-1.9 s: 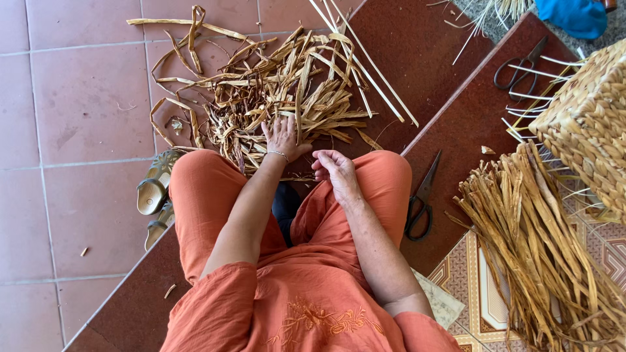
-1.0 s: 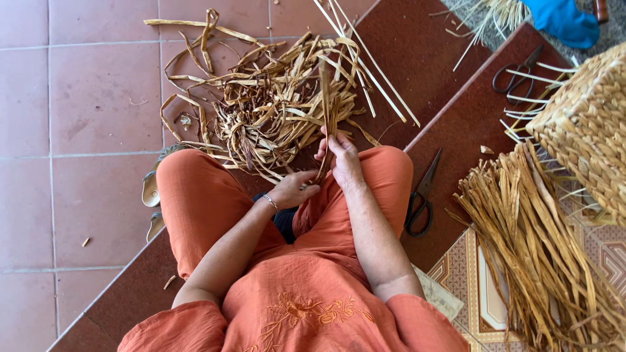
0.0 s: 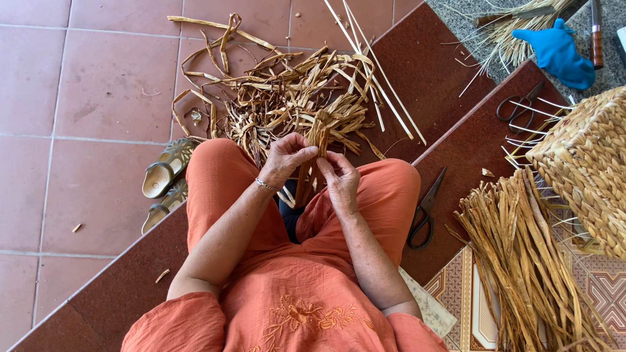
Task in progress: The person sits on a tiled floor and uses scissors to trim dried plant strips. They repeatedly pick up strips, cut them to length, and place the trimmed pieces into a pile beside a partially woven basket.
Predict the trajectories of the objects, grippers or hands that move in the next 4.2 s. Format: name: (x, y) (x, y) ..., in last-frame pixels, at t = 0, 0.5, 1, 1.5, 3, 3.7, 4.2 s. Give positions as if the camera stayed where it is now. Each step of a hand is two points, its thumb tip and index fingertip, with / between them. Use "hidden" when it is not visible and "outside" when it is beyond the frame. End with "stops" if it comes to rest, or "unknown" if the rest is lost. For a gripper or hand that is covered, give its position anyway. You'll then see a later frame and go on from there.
large black scissors: (425, 209) (425, 209) (425, 209) (425, 207) (357, 164) (346, 169) (348, 168)
small bunch of dried plant strips: (315, 149) (318, 148) (321, 134) (308, 126) (305, 132) (315, 135) (319, 137)
left hand: (313, 148)/(310, 146) (314, 152)/(321, 145) (320, 150)/(321, 146) (316, 135)/(321, 132) (307, 131)/(316, 126) (320, 140)/(321, 140) (327, 146)/(325, 146)
right hand: (319, 160)/(321, 153) (323, 156)/(326, 156) (364, 167)/(365, 160) (408, 225)/(425, 220) (353, 172)/(346, 162) (349, 182)/(341, 159) (346, 177)/(339, 162)

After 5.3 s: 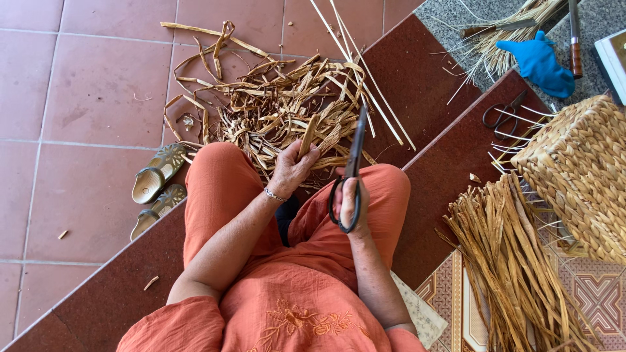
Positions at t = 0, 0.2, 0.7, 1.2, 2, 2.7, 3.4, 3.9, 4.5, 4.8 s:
large black scissors: (352, 171) (350, 175) (338, 177) (353, 174) (422, 214) (422, 219) stops
small bunch of dried plant strips: (308, 140) (315, 138) (317, 143) (321, 142) (316, 137) (325, 143) (334, 154) (396, 122) (410, 89) (323, 168)
left hand: (317, 150)/(316, 151) (310, 144)/(310, 144) (311, 148)/(315, 151) (311, 145)/(314, 149) (309, 140)/(313, 141) (317, 149)/(320, 148) (326, 160)/(331, 158) (329, 160)/(319, 163) (312, 133)/(343, 146) (288, 114)/(303, 114)
right hand: (352, 181)/(336, 172) (352, 192)/(338, 168) (338, 190)/(334, 168) (349, 181)/(337, 172) (406, 226)/(432, 217) (379, 185)/(379, 178) (336, 160)/(337, 149) (448, 97)/(437, 99) (446, 91)/(438, 87) (355, 208)/(354, 209)

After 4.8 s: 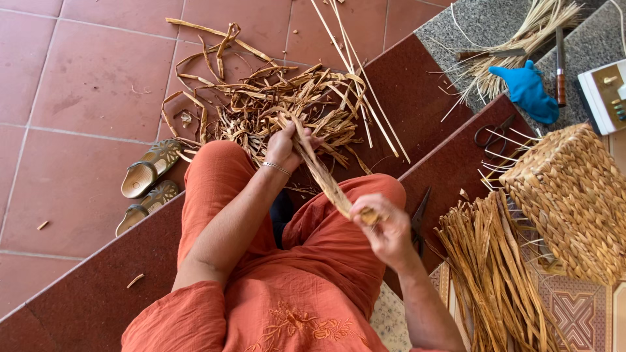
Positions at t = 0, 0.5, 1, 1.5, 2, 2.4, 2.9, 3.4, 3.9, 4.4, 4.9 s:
large black scissors: (418, 222) (418, 222) (418, 222) (413, 227) (419, 229) (389, 206) (345, 165) (356, 166) (372, 159) (337, 179) (384, 173)
small bunch of dried plant strips: (323, 174) (299, 156) (282, 118) (299, 96) (298, 96) (303, 98) (305, 103) (310, 107) (312, 119) (298, 120) (291, 104)
left hand: (291, 119)/(306, 120) (284, 71)/(295, 76) (310, 73)/(315, 77) (319, 89)/(324, 86) (315, 92)/(319, 84) (324, 104)/(323, 78) (322, 121)/(323, 95) (314, 102)/(327, 110) (318, 115)/(330, 126) (305, 110)/(321, 125) (295, 90)/(315, 100)
right hand: (353, 214)/(352, 215) (316, 251)/(313, 243) (317, 220)/(311, 207) (400, 231)/(420, 225) (413, 226)/(421, 229) (387, 211)/(367, 201) (344, 177)/(328, 167) (363, 177)/(339, 153) (372, 167)/(349, 152) (356, 185)/(316, 167) (379, 180)/(364, 168)

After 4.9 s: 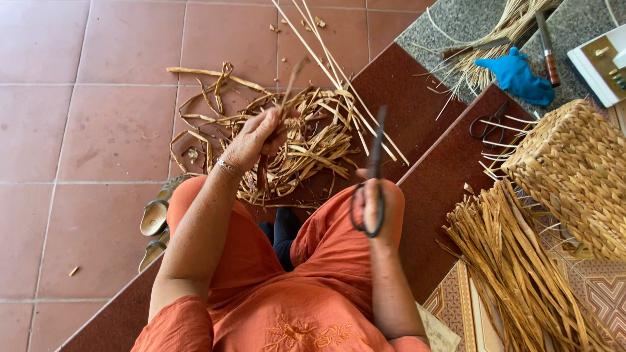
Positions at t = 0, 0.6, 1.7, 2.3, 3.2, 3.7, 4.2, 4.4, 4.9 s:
large black scissors: (373, 176) (418, 219) stops
small bunch of dried plant strips: (275, 125) (293, 109) (385, 182) (524, 291) hidden hidden hidden hidden hidden
small bunch of dried plant strips: hidden hidden hidden hidden hidden (318, 152) (312, 164) (316, 164) (318, 170)
left hand: (275, 113)/(297, 119) (301, 116)/(307, 112) (353, 185)/(365, 148) (336, 153)/(339, 138) (298, 144)/(299, 139) (308, 179)/(305, 172) (302, 173)/(291, 180) (305, 189)/(304, 188) (312, 195)/(311, 187)
right hand: (372, 185)/(358, 176) (407, 229)/(426, 219) (376, 185)/(377, 178) (577, 328)/(572, 325) (520, 300)/(515, 310) (364, 177)/(359, 183) (311, 183)/(307, 187) (320, 171)/(312, 171) (318, 180)/(319, 176)

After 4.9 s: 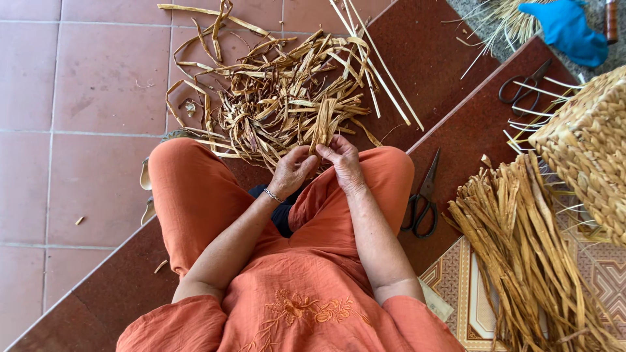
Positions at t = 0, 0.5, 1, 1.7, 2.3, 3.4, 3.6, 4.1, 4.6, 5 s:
large black scissors: (424, 196) (424, 196) (424, 196) (424, 196) (424, 196) (387, 159) (327, 154) (319, 147) (324, 150) (315, 157)
small bunch of dried plant strips: (321, 132) (323, 136) (317, 143) (322, 148) (305, 133) (280, 109) (283, 112) (289, 115) stops
left hand: (313, 159)/(313, 150) (312, 156)/(312, 150) (314, 145)/(318, 139) (321, 152)/(318, 155) (310, 141)/(311, 140) (289, 102)/(290, 94) (292, 109)/(294, 106) (300, 117)/(301, 108) (292, 110)/(292, 104) (293, 111)/(299, 106)
right hand: (320, 144)/(322, 139) (317, 152)/(316, 143) (318, 153)/(319, 145) (330, 150)/(328, 146) (411, 161)/(410, 156) (390, 182)/(371, 160) (337, 157)/(317, 144) (324, 154)/(312, 138) (324, 166)/(314, 147) (319, 171)/(312, 152)

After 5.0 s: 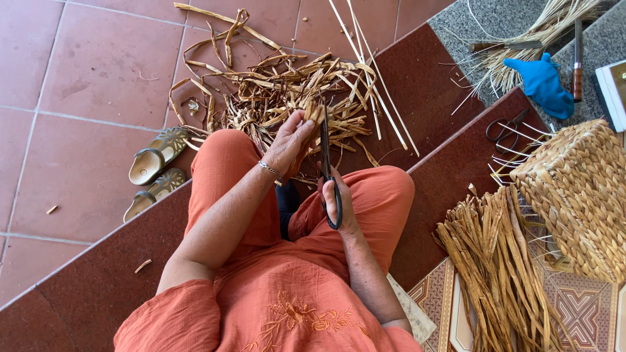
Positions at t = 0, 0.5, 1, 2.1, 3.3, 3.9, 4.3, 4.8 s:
large black scissors: (327, 168) (335, 166) (328, 170) (374, 165) (360, 150) (343, 170) (336, 172) (336, 168)
small bunch of dried plant strips: (309, 123) (314, 131) (306, 126) (295, 124) (329, 163) (309, 141) (304, 129) (308, 137)
left hand: (310, 122)/(316, 119) (316, 127)/(321, 130) (311, 125)/(314, 123) (310, 125)/(303, 116) (332, 166)/(336, 164) (314, 126)/(318, 135) (312, 127)/(313, 126) (317, 139)/(318, 140)
right hand: (331, 181)/(321, 163) (328, 173)/(326, 165) (330, 183)/(321, 167) (381, 168)/(358, 162) (348, 150)/(347, 148) (324, 186)/(328, 172) (330, 184)/(326, 167) (333, 179)/(329, 160)

